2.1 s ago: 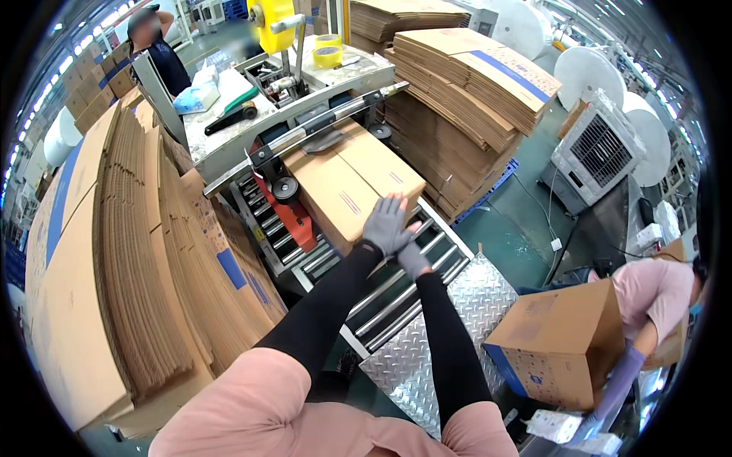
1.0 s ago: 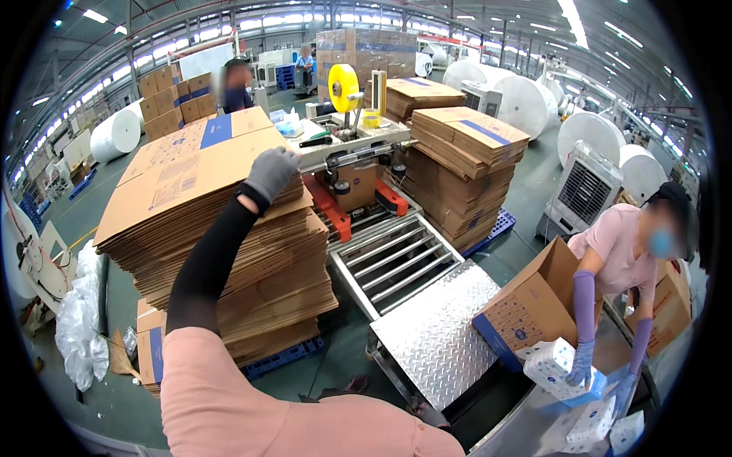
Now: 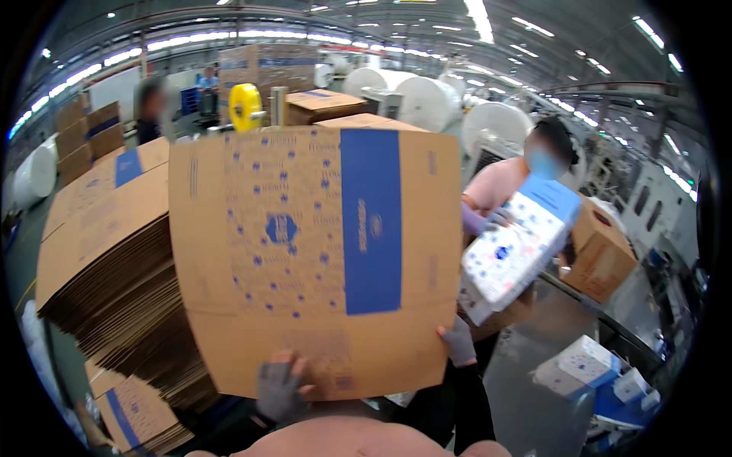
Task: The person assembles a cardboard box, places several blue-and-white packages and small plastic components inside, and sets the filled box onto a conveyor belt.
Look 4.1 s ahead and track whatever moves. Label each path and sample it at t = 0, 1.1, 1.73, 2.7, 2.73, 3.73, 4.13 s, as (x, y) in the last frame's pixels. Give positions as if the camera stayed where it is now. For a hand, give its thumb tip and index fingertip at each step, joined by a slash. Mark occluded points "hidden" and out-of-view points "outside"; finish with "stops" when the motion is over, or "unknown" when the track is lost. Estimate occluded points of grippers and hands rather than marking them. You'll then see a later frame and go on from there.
cardboard box with blue stripe: (315, 260) (414, 317) (422, 343) (363, 317) (365, 313) (432, 332) (423, 337)
left hand: (310, 392)/(301, 361) (383, 281)/(373, 274) (413, 351)/(410, 349) (303, 266)/(296, 270) (307, 270)/(301, 274) (396, 298)/(392, 297) (388, 292)/(383, 293)
right hand: (440, 328)/(436, 313) (486, 367)/(512, 350) (416, 426)/(428, 393) (401, 388)/(402, 383) (410, 387)/(413, 380) (464, 390)/(495, 381) (442, 393)/(460, 381)

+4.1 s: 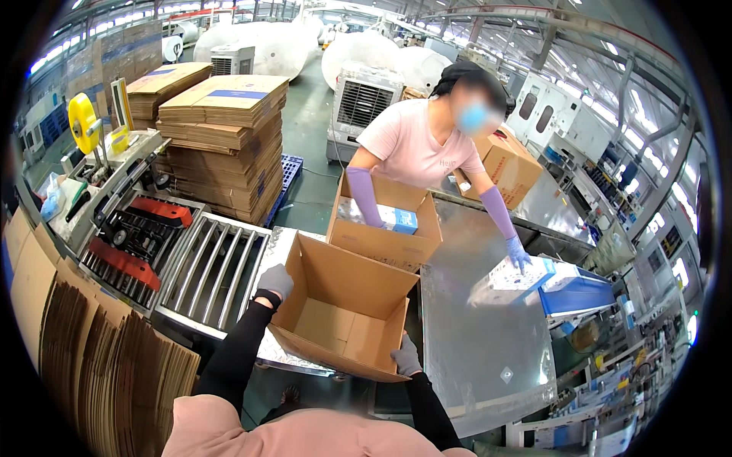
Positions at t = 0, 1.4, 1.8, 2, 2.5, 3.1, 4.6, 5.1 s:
cardboard box with blue stripe: (343, 311) (374, 324) (375, 325) (374, 324) (375, 323) (373, 324) (371, 323) (367, 323)
left hand: (285, 276)/(282, 278) (328, 301)/(321, 286) (333, 308)/(327, 296) (333, 310)/(326, 300) (334, 311)/(326, 302) (334, 312)/(326, 304) (335, 313)/(327, 306) (340, 319)/(327, 308)
right hand: (388, 352)/(399, 331) (442, 389)/(459, 379) (446, 390)/(462, 379) (446, 392)/(465, 383) stops

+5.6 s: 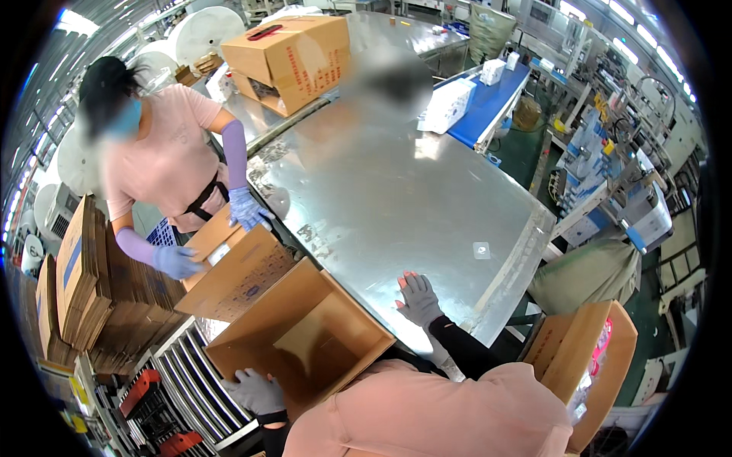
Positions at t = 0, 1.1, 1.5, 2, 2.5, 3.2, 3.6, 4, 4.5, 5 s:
blue-and-white tissue package: (448, 105) (387, 184) (371, 212) (378, 226) (374, 228) (291, 295) (321, 357) (337, 354) (332, 360) (334, 352)
blue-and-white tissue package: (493, 72) (493, 72) (493, 72) (493, 72) (396, 134) (413, 191) (233, 339) (302, 323) (306, 331) (312, 331)
blue-and-white tissue package: hidden hidden (456, 72) (456, 72) (456, 72) (456, 72) (456, 72) (456, 72) (394, 130) (414, 218)
left hand: (268, 377)/(247, 377) (249, 375)/(225, 362) (330, 284)/(320, 241) (397, 265)/(396, 226) (386, 258)/(391, 230) (260, 330)/(238, 296) (324, 365)/(308, 347) (304, 361)/(288, 349) (305, 370)/(292, 358) (317, 367)/(304, 354)
right hand: (399, 302)/(402, 278) (371, 193)/(382, 157) (398, 240)/(406, 203) (429, 207)/(431, 198) (364, 137)/(367, 131) (434, 193)/(431, 190) (298, 335)/(281, 309) (330, 333)/(309, 324) (376, 148)/(369, 136) (407, 204)/(438, 177)

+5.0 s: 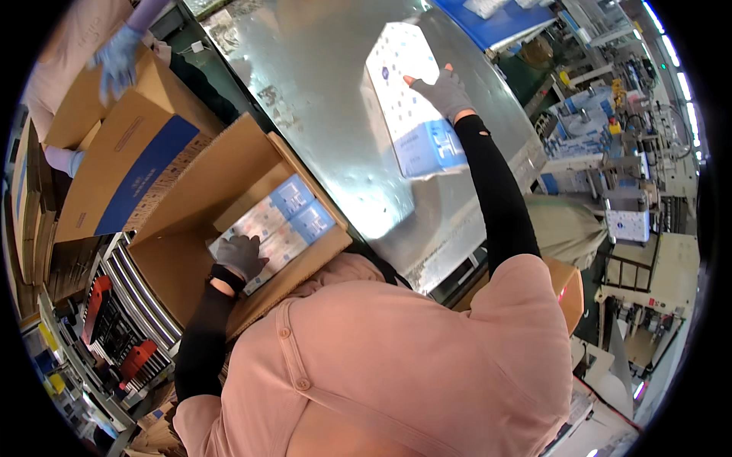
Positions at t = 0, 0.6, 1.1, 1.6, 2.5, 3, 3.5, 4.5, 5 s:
blue-and-white tissue package: (263, 219) hidden hidden (241, 210) hidden hidden hidden hidden hidden
blue-and-white tissue package: (414, 101) (396, 101) (375, 132) (372, 136) (284, 256) (283, 262) stops
blue-and-white tissue package: (486, 6) (486, 6) (486, 6) (414, 40) (220, 221) (242, 216) (221, 223) stops
blue-and-white tissue package: hidden outside outside outside outside outside outside (385, 37) (374, 83)
blue-and-white tissue package: hidden hidden hidden hidden outside outside outside outside (409, 1)
left hand: (266, 261)/(253, 245) (321, 196)/(323, 150) (373, 158)/(382, 117) (374, 151)/(379, 117) (274, 273)/(264, 243) (269, 281)/(261, 239) (311, 199)/(302, 181) (299, 197)/(287, 166) (384, 136)/(394, 100)
right hand: (404, 83)/(446, 66) (409, 136)/(423, 99) (447, 38)/(442, 18) (386, 52)/(396, 20) (250, 198)/(229, 176) (260, 207)/(243, 192) (401, 164)/(402, 162) (346, 90)/(351, 72) (383, 10)/outside

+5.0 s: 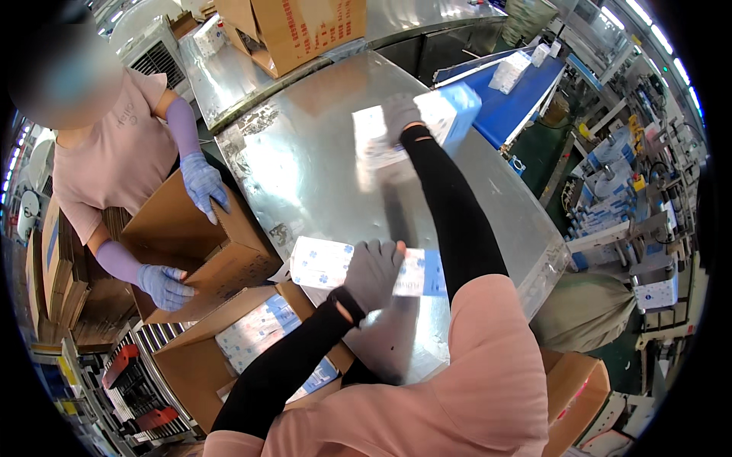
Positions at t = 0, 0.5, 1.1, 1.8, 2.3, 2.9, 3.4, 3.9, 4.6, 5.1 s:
cardboard box with blue stripe: (252, 360) (252, 360) (252, 360) (213, 366) (192, 381) (175, 397) (125, 389) (124, 414) stops
blue-and-white tissue package: (366, 268) (373, 449) (215, 395) (168, 412) (168, 412) hidden hidden hidden hidden hidden
blue-and-white tissue package: (414, 123) (472, 198) (136, 390) (150, 396) (150, 396) hidden hidden hidden hidden hidden
left hand: (394, 282)/(402, 246) (349, 344)/(341, 314) (262, 376)/(245, 354) (159, 392)/(159, 386) (197, 377)/(198, 381) (165, 366)/(156, 363) (122, 365)/(112, 362) (161, 374)/(149, 375) unknown
right hand: (393, 125)/(394, 110) (480, 228)/(499, 197) (219, 382)/(196, 350) (288, 320)/(300, 303) (239, 420)/(219, 382) (223, 368)/(230, 350) (144, 355)/(146, 336) (183, 380)/(175, 371) (351, 354)/(350, 344) (344, 364)/(344, 357)

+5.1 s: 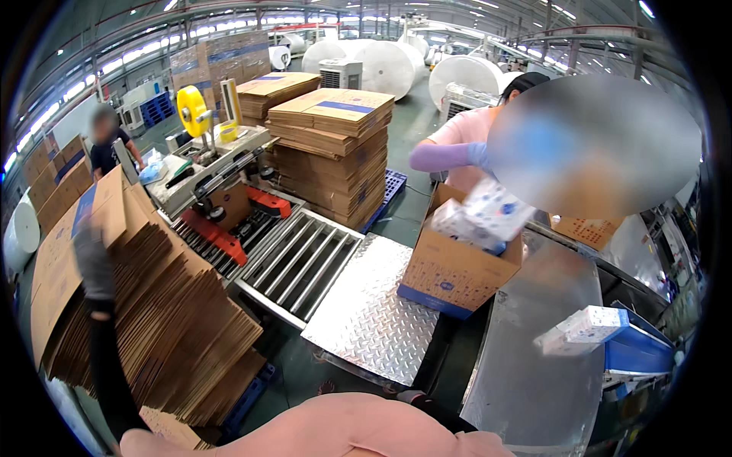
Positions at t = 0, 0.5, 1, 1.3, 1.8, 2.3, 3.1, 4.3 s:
cardboard box with blue stripe: (71, 251) (195, 284) (361, 286) (396, 321) (414, 308) (407, 328) (373, 299) (419, 321)
left hand: (97, 234)/(99, 233) (318, 377)/(314, 365) (304, 328)/(280, 301) (336, 305)/(315, 295) (334, 245)/(327, 245) (387, 316)/(380, 312) (321, 231)/(325, 216) (360, 291)/(360, 264)
right hand: (393, 399)/(394, 398) (299, 279)/(290, 285) (484, 328)/(480, 310) (468, 305)/(476, 303) (461, 348)/(500, 326) (377, 416)/(386, 383) (409, 347)/(411, 347) (454, 344)/(496, 319)

